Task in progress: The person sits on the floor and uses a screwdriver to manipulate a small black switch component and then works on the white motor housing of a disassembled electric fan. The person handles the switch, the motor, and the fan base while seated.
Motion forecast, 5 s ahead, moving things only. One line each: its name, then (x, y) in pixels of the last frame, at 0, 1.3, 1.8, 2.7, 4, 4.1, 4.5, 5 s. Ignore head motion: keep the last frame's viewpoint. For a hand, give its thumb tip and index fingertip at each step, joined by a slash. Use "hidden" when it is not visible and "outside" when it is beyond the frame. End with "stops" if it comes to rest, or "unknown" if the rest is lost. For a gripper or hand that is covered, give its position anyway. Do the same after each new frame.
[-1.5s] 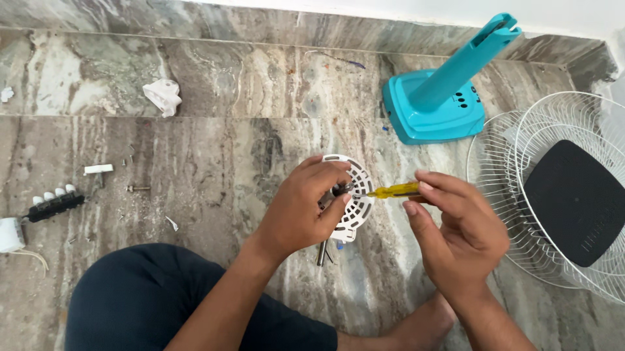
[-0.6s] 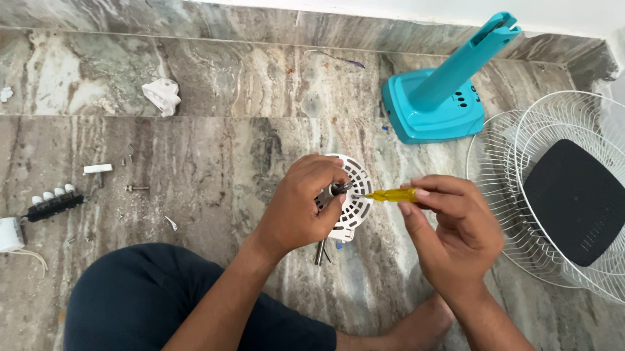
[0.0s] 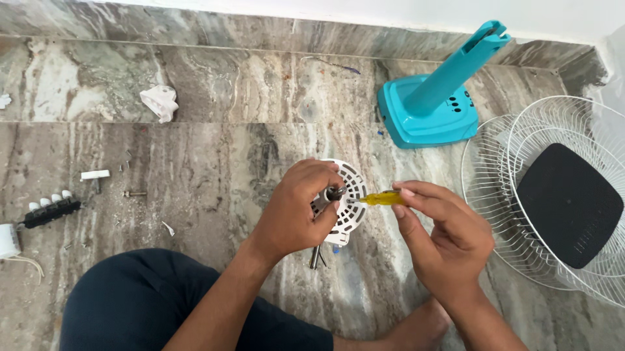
yellow screwdriver: (381, 198) (378, 206) (379, 200) (378, 198) (388, 188) stops
left hand: (334, 204)/(337, 188) (336, 204)/(338, 184) (333, 204)/(338, 185) (330, 201)/(335, 181) (340, 196)/(332, 180) (338, 200)/(332, 180) (336, 199)/(330, 180) (334, 193)/(326, 178)
right hand: (398, 210)/(402, 194) (385, 223)/(401, 207) (391, 212)/(401, 196) (397, 203)/(399, 187) (420, 190)/(426, 178) (421, 188)/(427, 177) (429, 179)/(436, 171) (422, 181)/(426, 182)

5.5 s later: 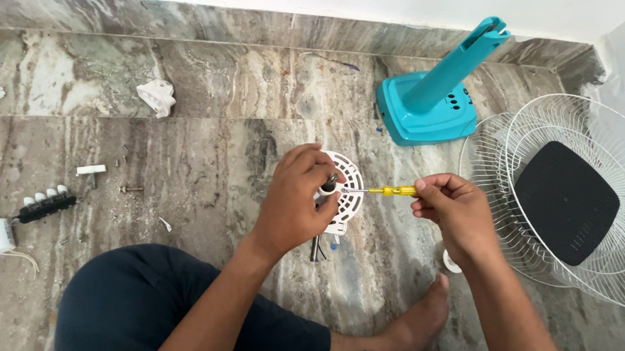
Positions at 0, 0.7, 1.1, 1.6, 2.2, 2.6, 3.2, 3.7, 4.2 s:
yellow screwdriver: (391, 190) (398, 177) (394, 183) (390, 190) (383, 190) (381, 190) (381, 190) (381, 188) (385, 182)
right hand: (421, 184)/(418, 186) (424, 180)/(427, 166) (409, 192)/(421, 168) (400, 200)/(410, 172) (393, 199)/(403, 173) (395, 199)/(396, 174) (393, 202)/(402, 186) (396, 205)/(404, 184) (405, 194)/(411, 171)

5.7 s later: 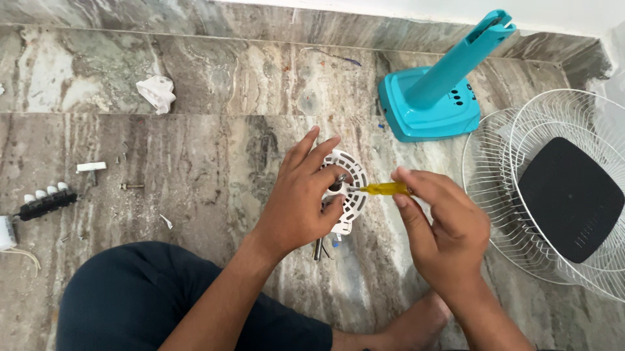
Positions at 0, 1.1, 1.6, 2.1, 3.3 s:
left hand: (339, 198)/(344, 182) (340, 200)/(344, 186) (341, 199)/(343, 186) (341, 198)/(344, 184) (344, 186)/(340, 176)
right hand: (396, 197)/(398, 173) (403, 190)/(408, 174) (392, 200)/(401, 186) (387, 204)/(397, 187) (403, 195)/(407, 180)

